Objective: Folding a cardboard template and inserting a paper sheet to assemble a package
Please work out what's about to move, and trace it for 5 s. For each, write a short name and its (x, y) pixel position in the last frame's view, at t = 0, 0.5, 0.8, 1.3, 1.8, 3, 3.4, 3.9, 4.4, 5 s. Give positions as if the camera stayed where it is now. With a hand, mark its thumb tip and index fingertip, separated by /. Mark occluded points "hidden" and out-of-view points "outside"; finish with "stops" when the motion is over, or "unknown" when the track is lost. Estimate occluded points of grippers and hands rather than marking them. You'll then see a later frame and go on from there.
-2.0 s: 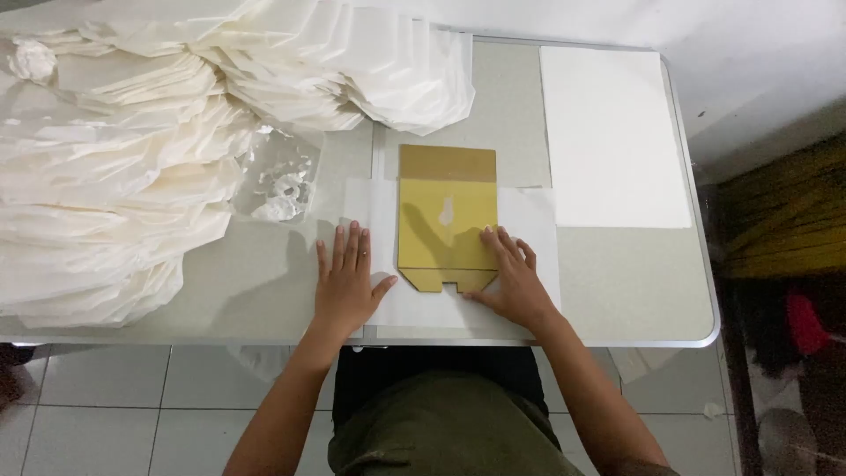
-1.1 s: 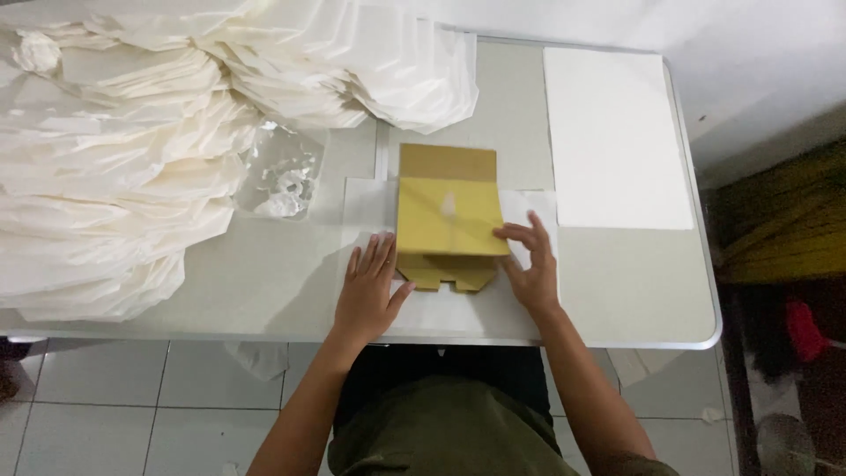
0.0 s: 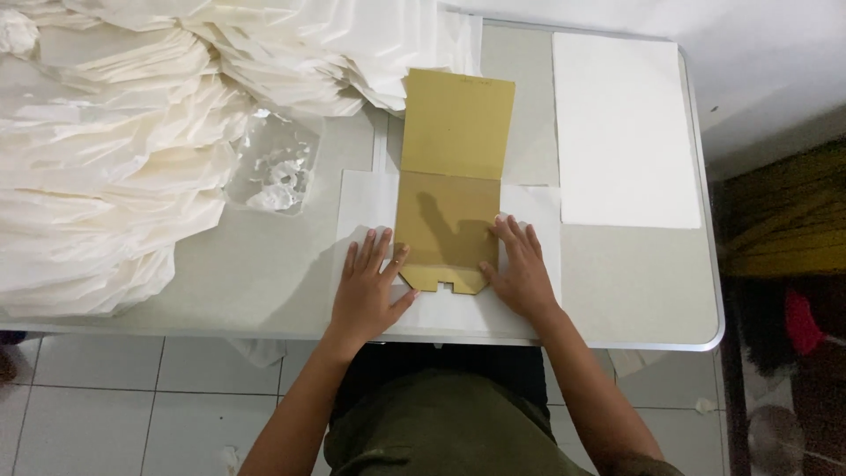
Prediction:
white paper sheet: (449, 257) (449, 257) (449, 257) (449, 257) (449, 257) (453, 259) (462, 259) (475, 260) stops
left hand: (417, 291)/(408, 248) (418, 293)/(410, 253) (417, 294)/(409, 253) (417, 294)/(409, 250) (419, 293)/(409, 252) (392, 249)/(356, 202) (422, 274)/(388, 219) (433, 250)/(455, 193) (452, 261)/(480, 210) (456, 283)/(450, 240)
right hand: (482, 263)/(494, 223) (484, 264)/(490, 224) (483, 266)/(489, 225) (483, 267)/(486, 226) (484, 265)/(486, 227) (483, 264)/(486, 225) (484, 264)/(489, 224) (483, 264)/(488, 225) (502, 273)/(488, 229) (505, 275)/(498, 227)

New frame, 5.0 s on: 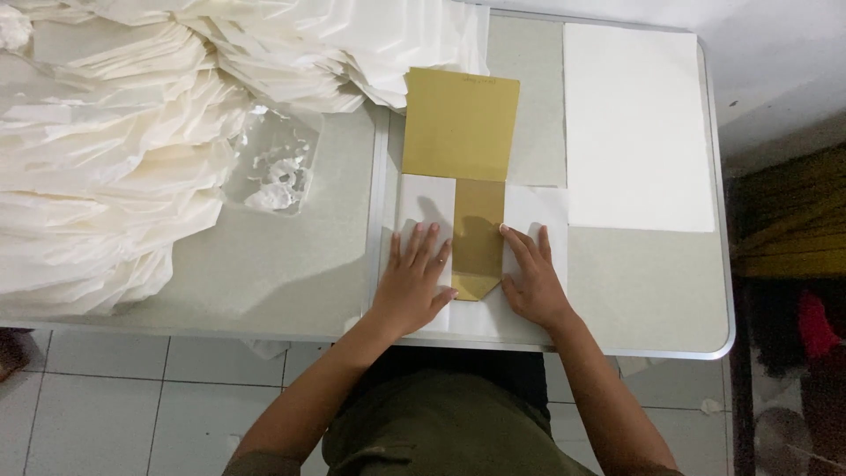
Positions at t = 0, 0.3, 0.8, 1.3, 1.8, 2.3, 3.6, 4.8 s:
left hand: (456, 287)/(451, 242) (464, 289)/(453, 238) (466, 293)/(454, 242) (474, 309)/(456, 251) (473, 296)/(455, 239) (469, 362)/(465, 293) (454, 260)/(436, 217) (459, 255)/(438, 204)
right hand: (507, 277)/(500, 228) (507, 276)/(498, 228) (507, 277)/(501, 227) (506, 280)/(499, 225) (436, 223)/(415, 183) (435, 215)/(412, 182) (469, 218)/(476, 191) (328, 223)/(310, 177)

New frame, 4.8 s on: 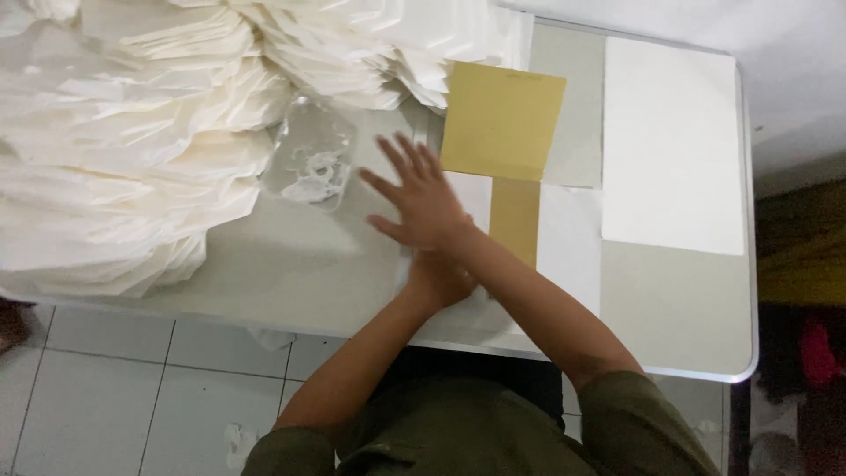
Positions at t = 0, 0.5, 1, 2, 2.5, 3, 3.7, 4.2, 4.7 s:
left hand: (497, 259)/(477, 207) (491, 250)/(469, 199) (492, 252)/(477, 201) (463, 250)/(473, 184) (462, 249)/(472, 184) (472, 260)/(472, 186) (466, 252)/(470, 182) (476, 258)/(470, 182) (464, 251)/(470, 183)
right hand: (367, 218)/(354, 170) (301, 239)/(301, 195) (349, 226)/(349, 166) (480, 218)/(487, 190) (480, 248)/(486, 222) (481, 259)/(485, 230) (479, 223)/(483, 194) (483, 267)/(485, 242) (480, 225)/(487, 194)

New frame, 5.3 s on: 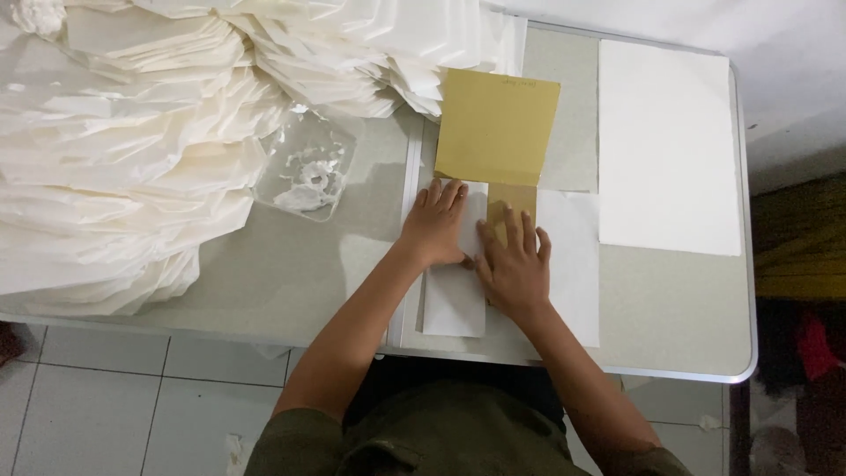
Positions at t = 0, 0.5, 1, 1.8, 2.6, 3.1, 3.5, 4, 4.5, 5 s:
left hand: (470, 266)/(464, 191) (471, 268)/(464, 190) (468, 266)/(465, 191) (464, 237)/(468, 192) (453, 251)/(469, 186) (474, 265)/(467, 188) (471, 264)/(467, 201) (476, 289)/(468, 204) stops
right hand: (478, 257)/(480, 224) (488, 229)/(491, 192) (479, 218)/(482, 186) (368, 234)/(359, 191) (288, 238)/(301, 198) (499, 259)/(484, 227) (490, 313)/(499, 264) (475, 312)/(509, 262) (482, 334)/(476, 291) (480, 331)/(492, 278)

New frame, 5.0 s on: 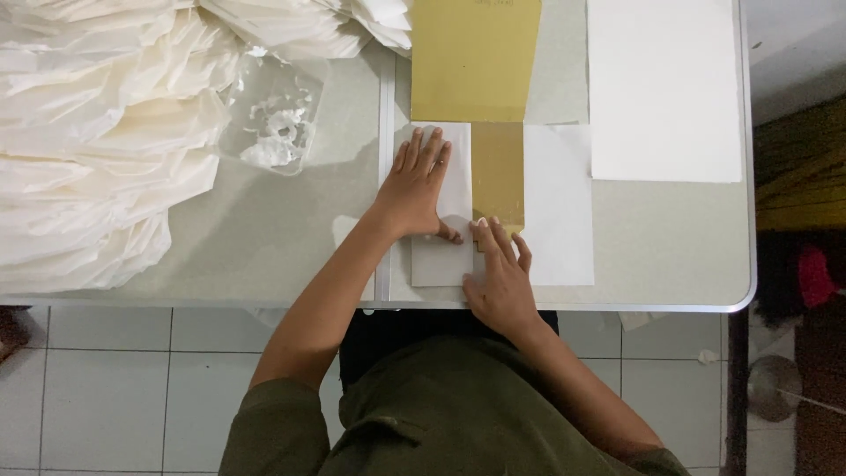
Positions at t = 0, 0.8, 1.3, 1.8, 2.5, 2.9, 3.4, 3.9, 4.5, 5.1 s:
left hand: (460, 242)/(448, 147) (449, 260)/(443, 156) (456, 265)/(444, 158) (461, 268)/(443, 152) (457, 256)/(439, 151) (467, 257)/(439, 143) (455, 252)/(429, 141) (448, 248)/(439, 164) (456, 249)/(442, 164) (447, 246)/(448, 183)
right hand: (470, 279)/(478, 224) (495, 261)/(487, 194) (498, 291)/(510, 226) (487, 290)/(522, 223) (481, 296)/(496, 234) (483, 298)/(495, 244) (496, 288)/(526, 236) (476, 263)/(479, 206) (483, 269)/(487, 218) (477, 275)/(473, 234)

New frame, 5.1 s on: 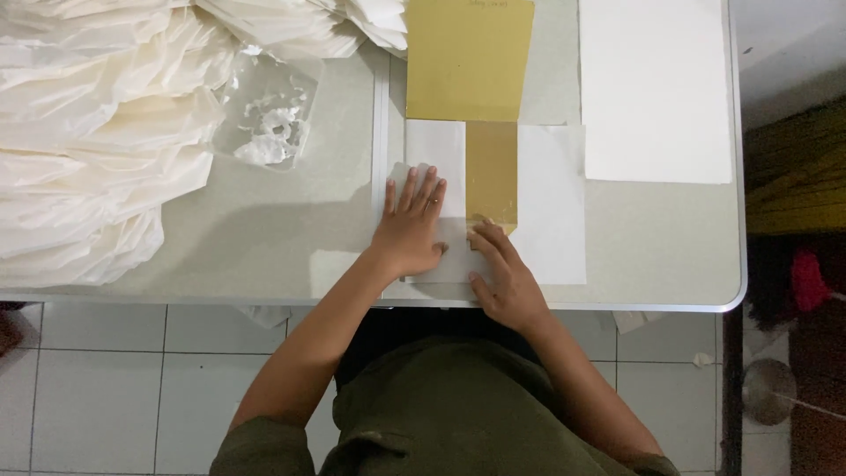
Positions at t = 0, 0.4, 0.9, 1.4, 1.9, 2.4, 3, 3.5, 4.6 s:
white paper sheet: (494, 202) (494, 202) (494, 202) (494, 202) (494, 202) (494, 202) (496, 204) (494, 205) (461, 200)
right hand: (471, 274)/(467, 233) (470, 278)/(456, 254) (468, 284)/(459, 255) (463, 287)/(457, 251) (458, 286)/(456, 245) (454, 282)/(456, 238) (549, 218)/(604, 176) (550, 199)/(587, 133) (455, 190)/(444, 135)

